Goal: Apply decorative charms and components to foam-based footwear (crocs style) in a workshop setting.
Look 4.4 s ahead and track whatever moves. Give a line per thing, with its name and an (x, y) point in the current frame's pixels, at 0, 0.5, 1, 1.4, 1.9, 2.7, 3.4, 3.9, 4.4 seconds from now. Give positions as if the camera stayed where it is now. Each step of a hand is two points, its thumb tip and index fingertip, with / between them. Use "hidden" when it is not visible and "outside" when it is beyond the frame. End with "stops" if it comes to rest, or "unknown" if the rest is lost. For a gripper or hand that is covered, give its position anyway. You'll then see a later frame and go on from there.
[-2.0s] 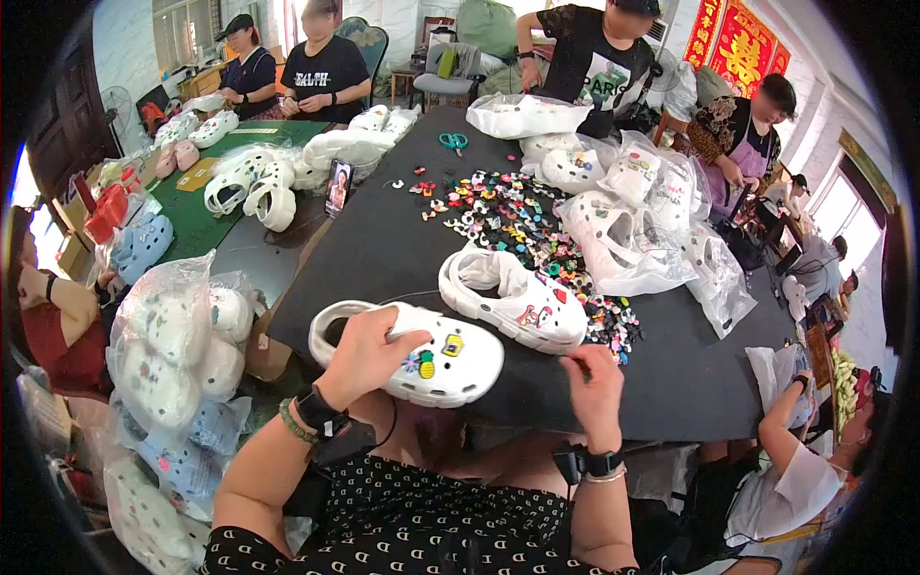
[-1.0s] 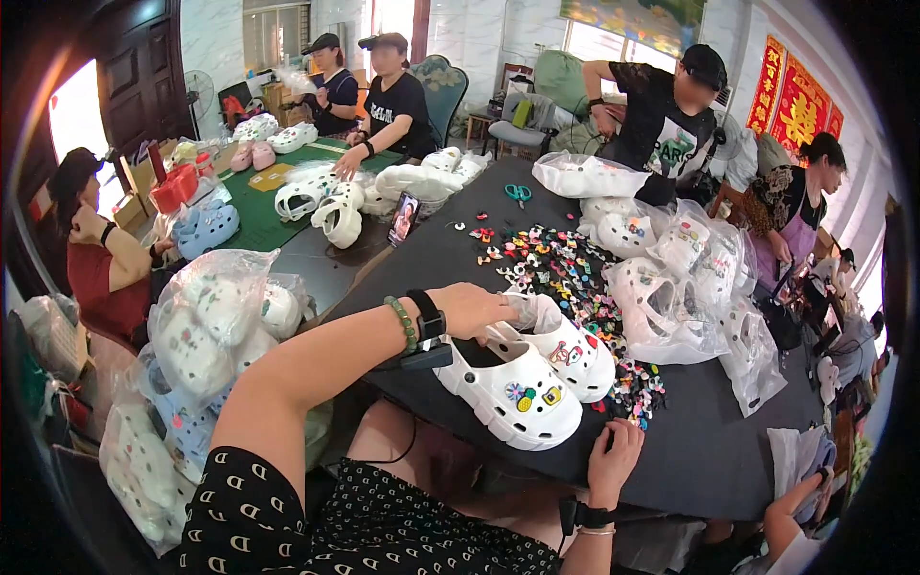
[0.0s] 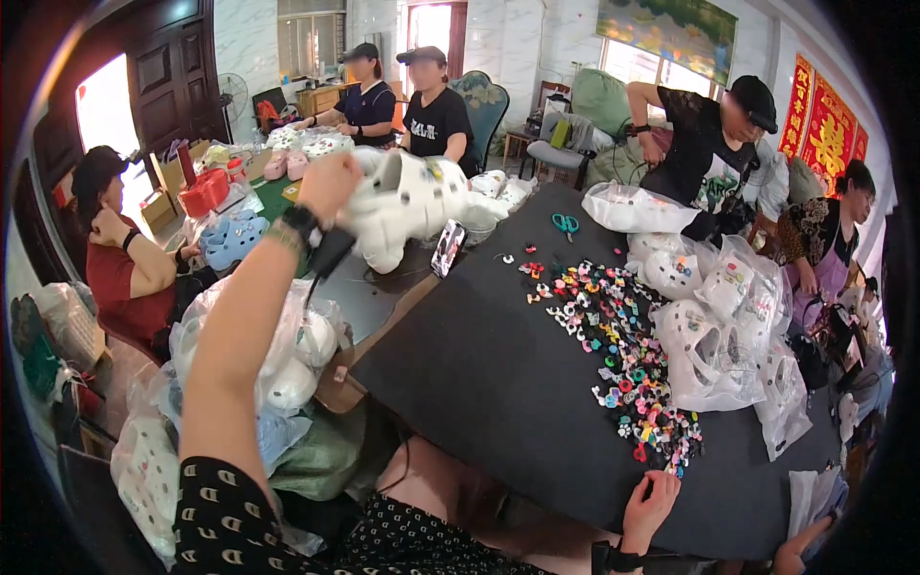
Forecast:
white clog with pineapple charm: (395, 216) (310, 195) (310, 195) (310, 195) (310, 195) (310, 195) hidden hidden hidden
white clog with red charms: (417, 180) (383, 183) (383, 183) (383, 183) (383, 183) (383, 183) hidden hidden hidden
bagged pair of white clogs: (230, 333) (230, 333) (230, 333) (252, 345) (254, 316) (525, 374) (510, 384) (544, 386) (519, 390)
left hand: (367, 181)/(354, 158) (371, 267)/(371, 254) (245, 288)/(224, 259) (243, 329)/(217, 294) (189, 280)/(192, 269) (550, 403)/(568, 390) (495, 459)/(474, 424) (472, 470)/(468, 465) (513, 520)/(514, 514)
right hand: (648, 482)/(650, 478) (646, 482)/(650, 478) (646, 478)/(649, 475) (648, 479)/(652, 475) (640, 482)/(645, 478) (646, 478)/(650, 474) (519, 512)/(579, 453) (499, 496)/(539, 423) (562, 490)/(563, 485)

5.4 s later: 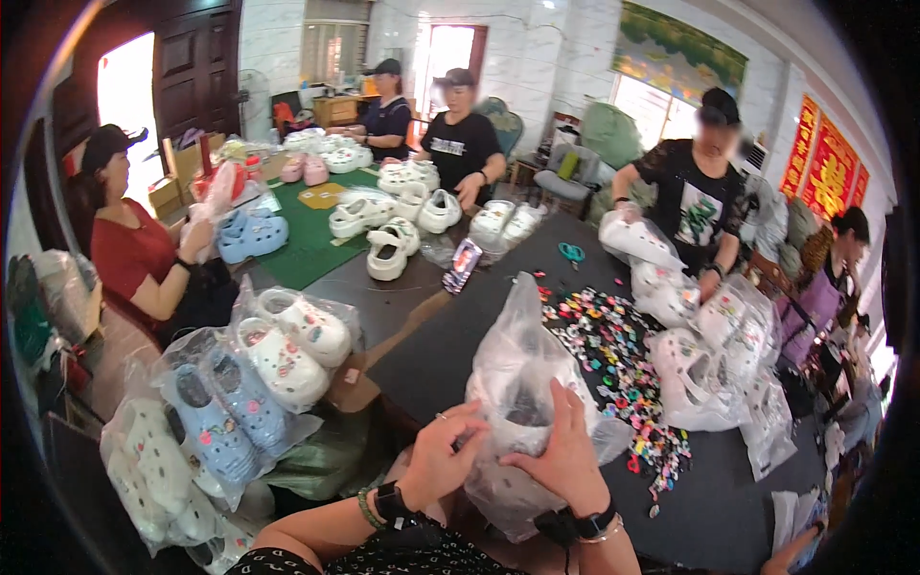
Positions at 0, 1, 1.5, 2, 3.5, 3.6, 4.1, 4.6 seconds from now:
bagged pair of white clogs: (528, 410) (703, 471) (759, 482) stops
bagged pair of blue clogs: (227, 414) (227, 414) (245, 410) (244, 407) (503, 444) (510, 444) (608, 443) (807, 404)
bagged white clogs with pink charms: (295, 342) (295, 342) (295, 342) (299, 344) (604, 547) (607, 550) (610, 564) (788, 389)
left hand: (482, 437)/(484, 427) (368, 381)/(374, 371) (215, 332)/(201, 323) (258, 329)/(244, 331) (556, 557)/(600, 553) (567, 559)/(615, 551) (564, 521)/(605, 463) (492, 488)/(513, 460)

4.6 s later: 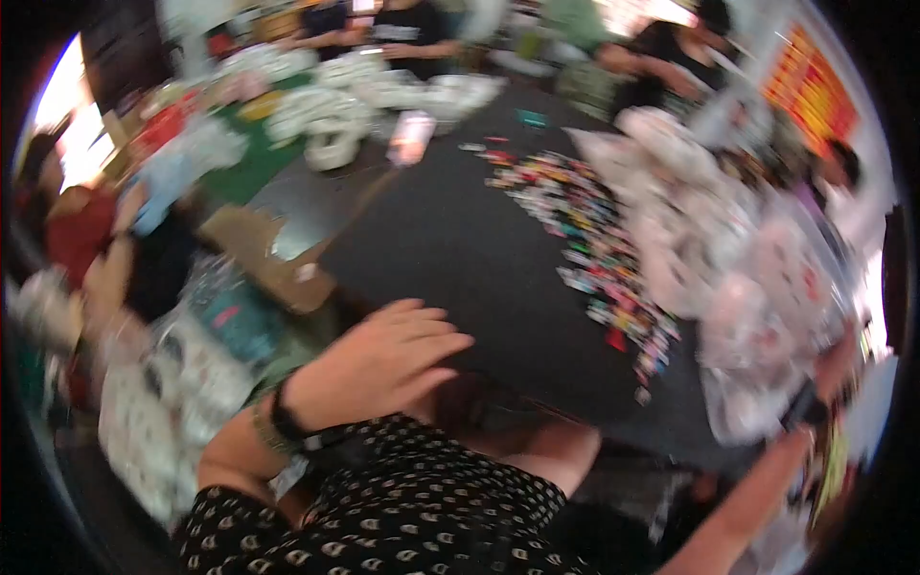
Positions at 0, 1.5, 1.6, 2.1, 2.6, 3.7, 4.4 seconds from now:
bagged pair of blue clogs: (798, 302) hidden hidden (773, 401) stops
bagged white clogs with pink charms: (776, 280) (739, 338) (751, 346) (738, 338) stops
clear plastic bag: (141, 438) (153, 248) (214, 196) (523, 336) (532, 346) (528, 339) (531, 334)
white clog with blue and pill charms: hidden hidden hidden (486, 353) (482, 361) (477, 352) (465, 341)
left hand: (446, 379)/(466, 343) (121, 297)/(123, 279) (162, 264)/(163, 237) (477, 384)/(510, 368) (429, 365)/(424, 314) (419, 356)/(419, 310) (417, 354)/(420, 309)
right hand: (827, 297)/(829, 281) (733, 325)/(757, 302) (735, 350)/(757, 325) (633, 404)/(645, 384) (615, 414)/(630, 406) (564, 401)/(577, 358) (535, 365)/(544, 335)

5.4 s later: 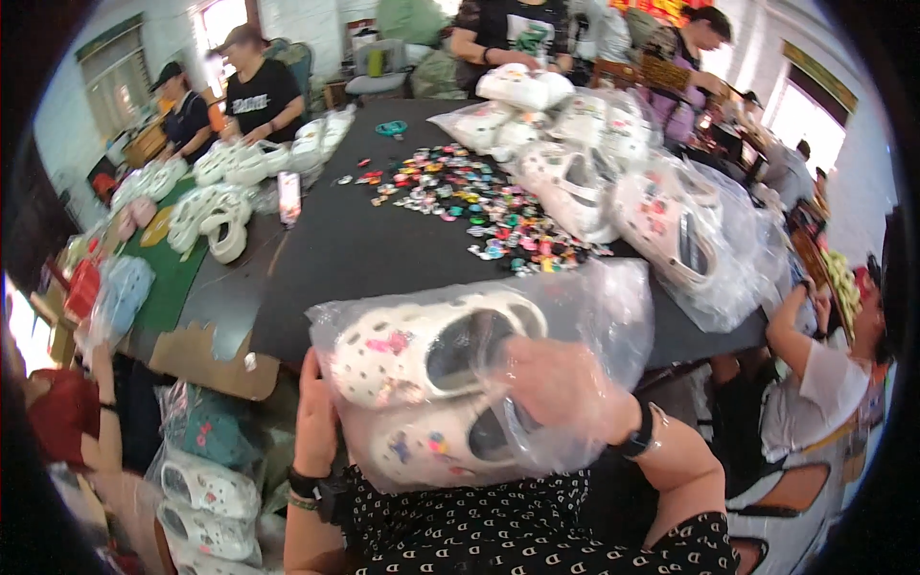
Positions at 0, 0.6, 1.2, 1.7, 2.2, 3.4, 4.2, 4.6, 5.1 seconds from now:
clear plastic bag: (482, 374) (268, 387) (327, 427) (363, 426) (387, 403) (414, 443) (477, 436) (506, 461) (591, 365)
white clog with blue and pill charms: (446, 438) (476, 357) (431, 301) stops
white clog with pink lettering charm: (431, 348) (481, 256) (468, 244) stops
left hand: (320, 378)/(320, 351) (155, 448)/(159, 448) (187, 497)/(193, 508) (279, 442)/(284, 427) (388, 445)/(399, 414) (404, 471)/(416, 430) (473, 464)/(486, 433) (474, 468)/(506, 444) (471, 306)/(457, 284)
right hand: (519, 386)/(495, 377) (563, 326)/(556, 302) (450, 380)/(436, 302) (430, 437)/(404, 407) (406, 468)/(388, 440) (454, 463)/(415, 439) (511, 451)/(502, 346) (542, 465)/(498, 422) (614, 373)/(625, 347)

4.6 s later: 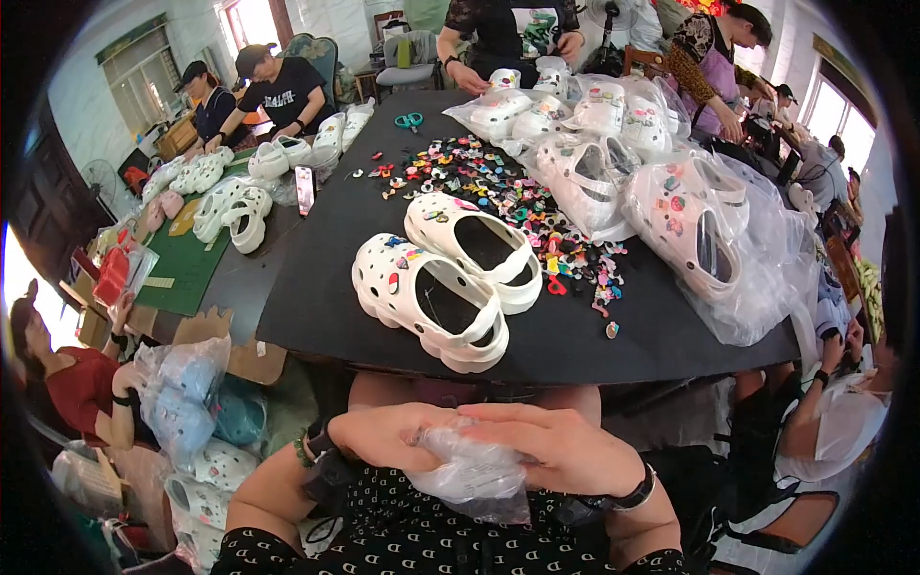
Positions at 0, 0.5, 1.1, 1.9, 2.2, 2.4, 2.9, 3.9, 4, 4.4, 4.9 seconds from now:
clear plastic bag: (474, 469) (578, 377) (592, 255) (453, 310) (456, 302) (453, 296) (462, 303) (479, 291) (479, 291) (487, 297) (349, 292)
white clog with blue and pill charms: (427, 299) (424, 297) (422, 289) (419, 290) (416, 290) (419, 289) (423, 290) (417, 291) (415, 290) (421, 290) (366, 260)
white clog with pink lettering charm: (473, 247) (473, 247) (473, 247) (473, 247) (473, 247) (473, 247) (473, 247) (473, 247) (473, 247) (477, 242) (442, 272)
left hand: (440, 472)/(480, 451) (459, 305)/(445, 282) (508, 346)/(514, 321) (517, 391)/(522, 370) (519, 387)/(525, 363) (513, 381)/(520, 358) (510, 387)/(512, 367) (502, 388)/(521, 352) (498, 384)/(521, 348) (480, 381)/(514, 342) (315, 337)/(337, 327)
right hand: (513, 478)/(458, 431) (600, 389)/(612, 362) (608, 295)/(636, 257) (450, 302)/(452, 298) (463, 282)/(459, 276) (470, 287)/(459, 272) (438, 295)/(429, 248) (450, 246)/(459, 221) (481, 216)/(497, 205) (527, 277)/(519, 232) (443, 349)/(441, 317)

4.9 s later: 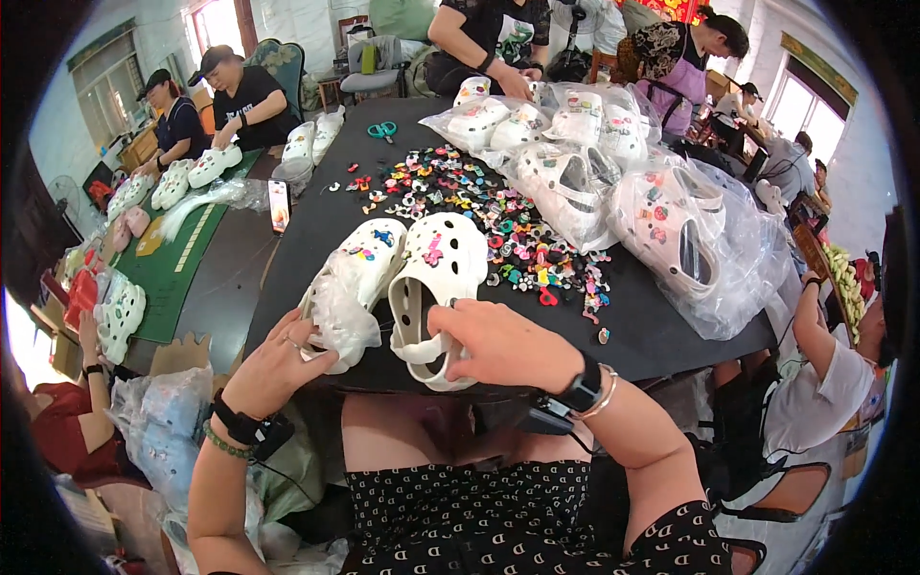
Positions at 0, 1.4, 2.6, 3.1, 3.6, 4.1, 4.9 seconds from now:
clear plastic bag: (339, 316) (301, 287) stops
white clog with pink lettering charm: (437, 292) (403, 314) (413, 318) (400, 330) stops
left hand: (309, 366)/(331, 354) (384, 271)/(402, 271) (437, 332)/(432, 301) (452, 345)/(442, 305) (454, 328)/(441, 295) (458, 337)/(446, 303) (441, 333)/(437, 302)
right hand: (448, 371)/(443, 338) (537, 309)/(554, 295) (455, 311)/(448, 279) (462, 323)/(439, 259) (469, 327)/(455, 264) (466, 328)/(452, 275) (463, 352)/(457, 287)

